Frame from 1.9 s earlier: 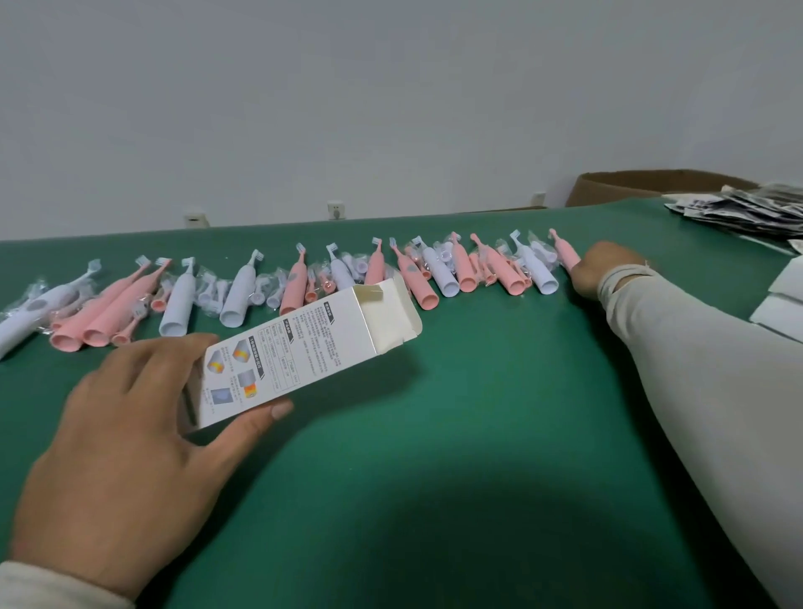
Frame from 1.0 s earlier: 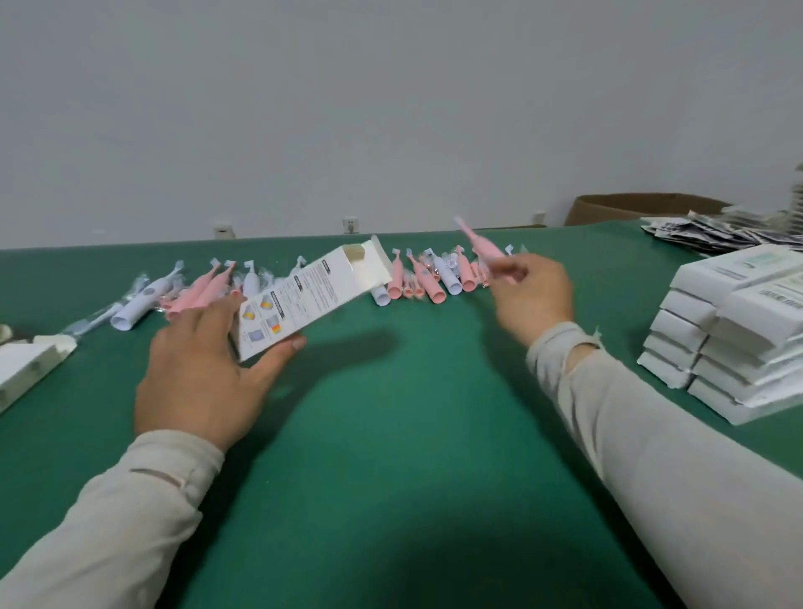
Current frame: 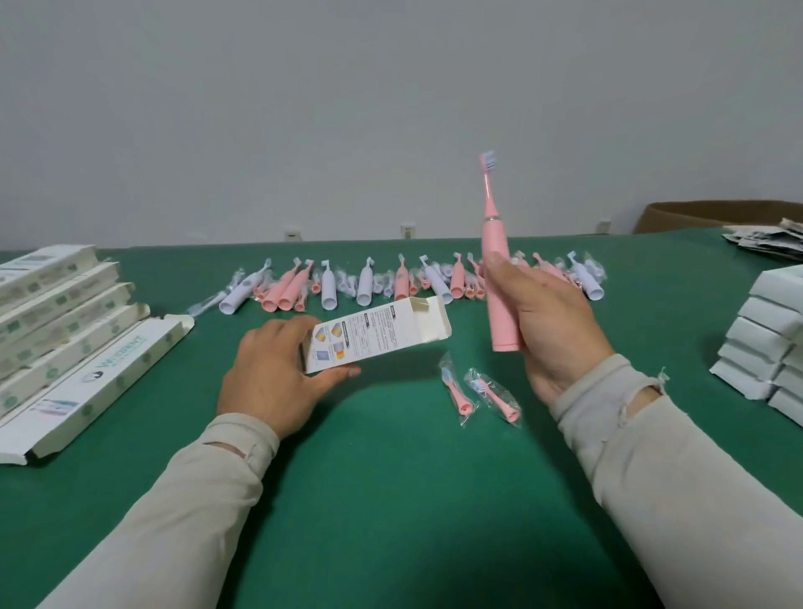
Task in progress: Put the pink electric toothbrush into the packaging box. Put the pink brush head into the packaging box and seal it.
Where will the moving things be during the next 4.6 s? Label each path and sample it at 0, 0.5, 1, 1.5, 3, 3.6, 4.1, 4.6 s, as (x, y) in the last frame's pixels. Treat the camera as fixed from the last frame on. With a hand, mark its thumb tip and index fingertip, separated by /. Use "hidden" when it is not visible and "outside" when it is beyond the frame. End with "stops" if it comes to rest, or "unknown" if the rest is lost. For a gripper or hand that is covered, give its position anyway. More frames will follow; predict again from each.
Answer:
white toothbrush packaging box: (374, 333) (374, 332) (385, 340) (373, 335) (390, 354) (386, 343) stops
pink electric toothbrush: (497, 261) (528, 297) (480, 336) (439, 331) hidden hidden hidden hidden
wrapped pink brush head: (494, 397) (494, 397) (494, 397) (494, 397) (494, 397) (494, 397) (505, 400) (484, 324)
left hand: (358, 367)/(324, 330) (359, 366)/(323, 325) (370, 374)/(336, 325) (358, 367)/(322, 323) (379, 389)/(353, 342) (371, 383)/(343, 336) (361, 376)/(331, 332) (364, 378)/(335, 334)
right hand: (489, 255)/(476, 278) (485, 299)/(493, 295) (444, 339)/(455, 362) (468, 331)/(451, 312) (451, 366)/(430, 360) (501, 315)/(493, 310) (493, 376)/(485, 350) (497, 309)/(503, 307)

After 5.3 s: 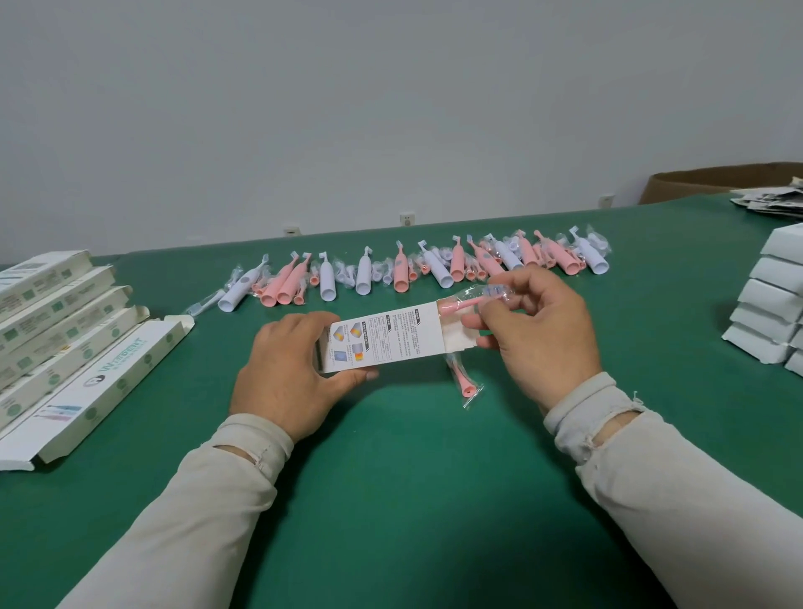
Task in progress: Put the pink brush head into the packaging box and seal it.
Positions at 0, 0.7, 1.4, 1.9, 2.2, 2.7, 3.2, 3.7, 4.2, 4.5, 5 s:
white toothbrush packaging box: (390, 337) (394, 339) (380, 330) (379, 328) (377, 327) (391, 334) stops
wrapped pink brush head: (469, 301) (457, 324) hidden hidden hidden hidden hidden hidden hidden hidden hidden
wrapped pink brush head: (462, 378) (462, 378) (462, 378) (474, 387) (491, 343) (479, 298) (463, 308) (450, 312) hidden hidden hidden
left hand: (373, 369)/(341, 324) (378, 370)/(346, 324) (363, 363)/(326, 321) (362, 360)/(323, 323) (361, 360)/(323, 320) (371, 367)/(338, 321) (375, 367)/(344, 322) (375, 365)/(342, 322) (380, 372)/(348, 326) stops
right hand: (485, 303)/(487, 283) (459, 318)/(465, 321) (508, 306)/(509, 303) (463, 390)/(450, 364) (490, 318)/(489, 318) (500, 282)/(505, 289) (488, 295)/(497, 312) (474, 311)/(452, 314) (449, 339)/(407, 342) (464, 339)/(444, 288) (450, 328)/(433, 302)

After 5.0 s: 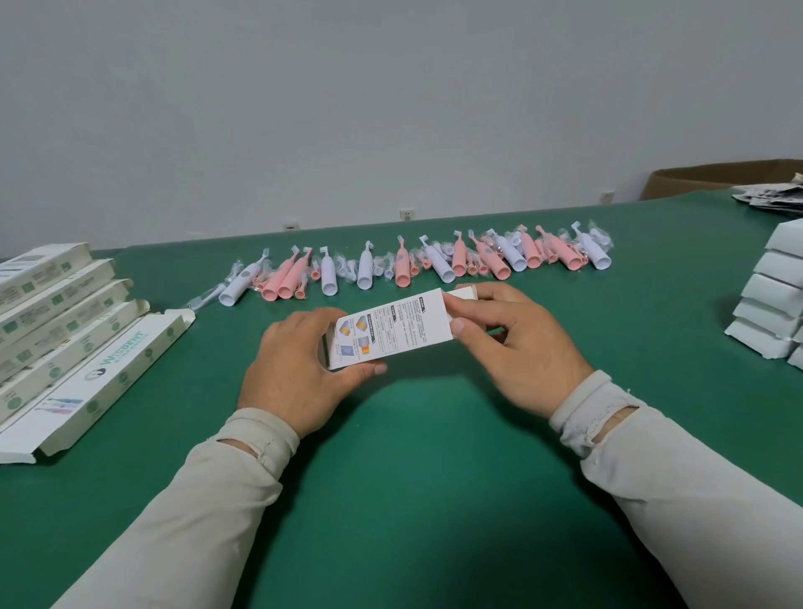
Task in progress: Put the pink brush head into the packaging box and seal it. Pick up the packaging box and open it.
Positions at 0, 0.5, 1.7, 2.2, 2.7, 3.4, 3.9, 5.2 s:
white toothbrush packaging box: (394, 328) (393, 323) (480, 259) (798, 202) outside stops
white toothbrush packaging box: (100, 380) (100, 380) hidden hidden hidden (84, 365) (164, 368) (347, 281)
left hand: (383, 365)/(349, 321) (381, 358)/(345, 314) (479, 324)/(446, 277) outside/(801, 174) (759, 205)/(718, 188) (151, 380)/(119, 363) (166, 400)/(147, 378) (359, 262)/(389, 268)
right hand: (453, 321)/(436, 295) (453, 309)/(462, 295) (597, 295)/(589, 299) unknown

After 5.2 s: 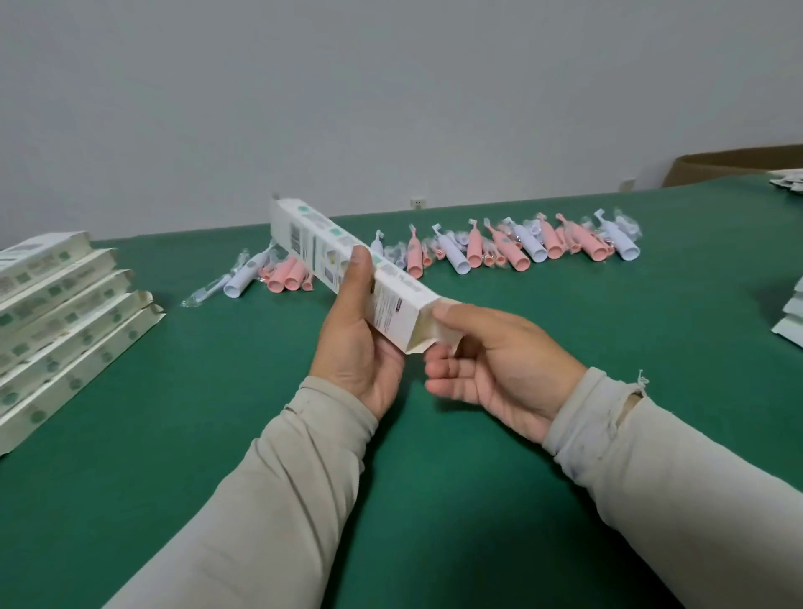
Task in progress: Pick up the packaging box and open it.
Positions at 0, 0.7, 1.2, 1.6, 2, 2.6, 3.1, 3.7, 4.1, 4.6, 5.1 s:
white toothbrush packaging box: (355, 272) (342, 296) (358, 287) (348, 303) (361, 298) (368, 293) (382, 289) (468, 290) (465, 299) (456, 298) (462, 302)
left hand: (369, 252)/(401, 259) (363, 258)/(408, 290) (390, 258)/(426, 283) (378, 264)/(414, 285) (383, 267)/(421, 285) (338, 274)/(396, 271) (357, 271)/(414, 270) (439, 345)/(413, 309) (448, 330)/(405, 291) (445, 330)/(411, 300) (449, 337)/(426, 300)
right hand: (429, 309)/(417, 328) (419, 336)/(416, 341) (407, 344)/(430, 352) (410, 349)/(416, 330) (419, 339)/(415, 335) (418, 350)/(414, 345) (420, 333)/(435, 323) (563, 225)/(531, 243) (530, 261)/(510, 275) (523, 288)/(515, 266) (529, 295)/(516, 251)

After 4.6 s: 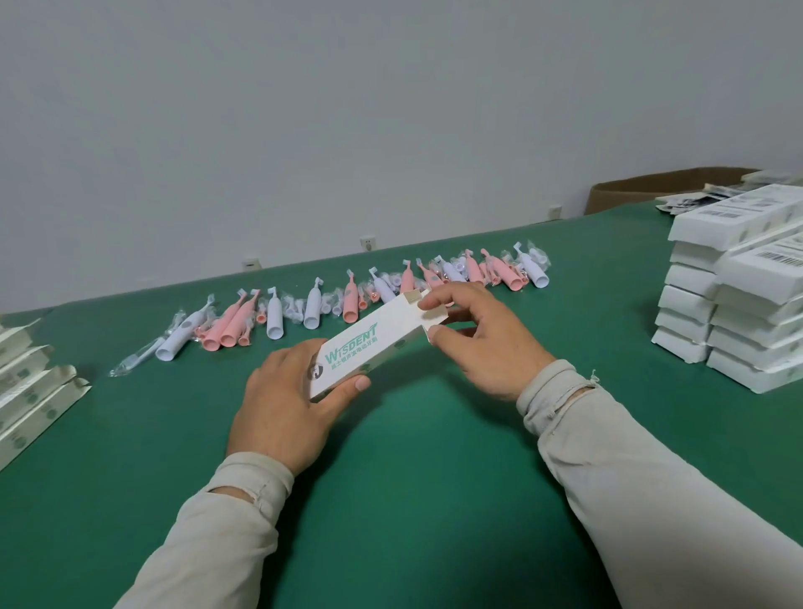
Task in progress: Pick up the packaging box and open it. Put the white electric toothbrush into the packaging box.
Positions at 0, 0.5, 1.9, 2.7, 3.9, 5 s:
white toothbrush packaging box: (371, 343) (375, 347) (353, 341) (323, 333) (330, 369) (336, 370)
white electric toothbrush: (532, 267) (532, 267) (536, 262) (443, 364) (441, 325) (394, 353)
left hand: (361, 375)/(336, 347) (365, 382)/(347, 347) (344, 369)/(310, 335) (312, 367)/(274, 343) (317, 410)/(294, 365) (322, 407)/(296, 362)
right hand: (430, 329)/(419, 310) (432, 335)/(417, 297) (539, 271)/(565, 255) (445, 375)/(467, 367) (412, 356)/(413, 328) (406, 351)/(391, 348)

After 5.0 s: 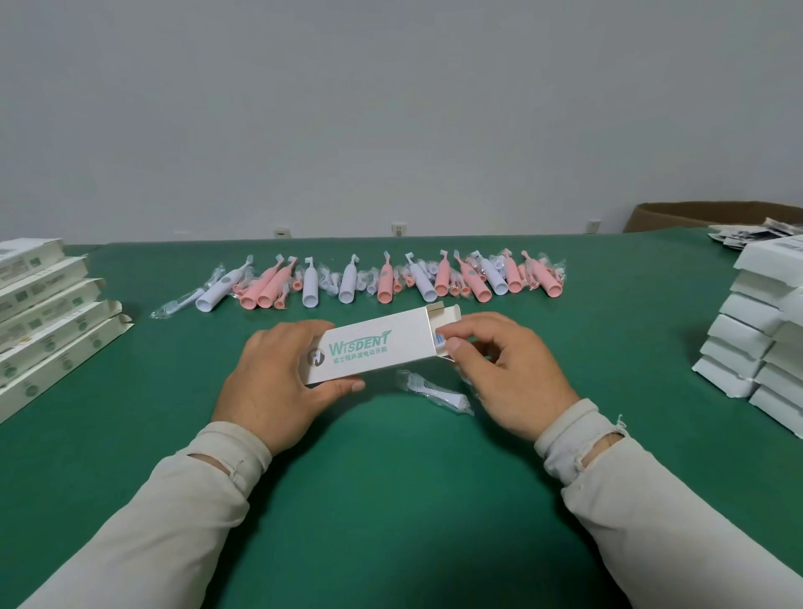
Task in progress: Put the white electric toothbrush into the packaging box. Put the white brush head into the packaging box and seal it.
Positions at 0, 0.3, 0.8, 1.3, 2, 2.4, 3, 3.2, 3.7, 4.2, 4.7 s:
white toothbrush packaging box: (375, 345) (381, 344) (385, 349) (365, 331) (374, 342) (383, 346) (386, 349) (387, 351) (388, 351) (378, 345) (379, 345)
wrapped white brush head: (437, 393) (437, 393) (437, 393) (420, 386) (464, 328) (477, 316) (460, 326) (455, 330) hidden hidden hidden
wrapped white brush head: (484, 388) (484, 388) (484, 388) (484, 388) (484, 388) (484, 388) (484, 388) (484, 388) (484, 388) (466, 378) (477, 319)
left hand: (361, 379)/(336, 332) (369, 380)/(334, 343) (353, 386)/(335, 332) (326, 363)/(308, 320) (329, 370)/(320, 327) (336, 375)/(331, 329) (342, 378)/(334, 330) (346, 378)/(335, 331) (349, 380)/(336, 333) (340, 374)/(324, 335) (343, 376)/(326, 332)
right hand: (449, 338)/(436, 333) (450, 346)/(442, 344) (454, 359)/(431, 359) (421, 380)/(424, 379) (466, 321)/(469, 310) (482, 311)/(487, 307) (472, 320)/(478, 325) (458, 331)/(465, 328) (486, 332)/(488, 321) (470, 375)/(456, 347) (483, 314)/(492, 300)

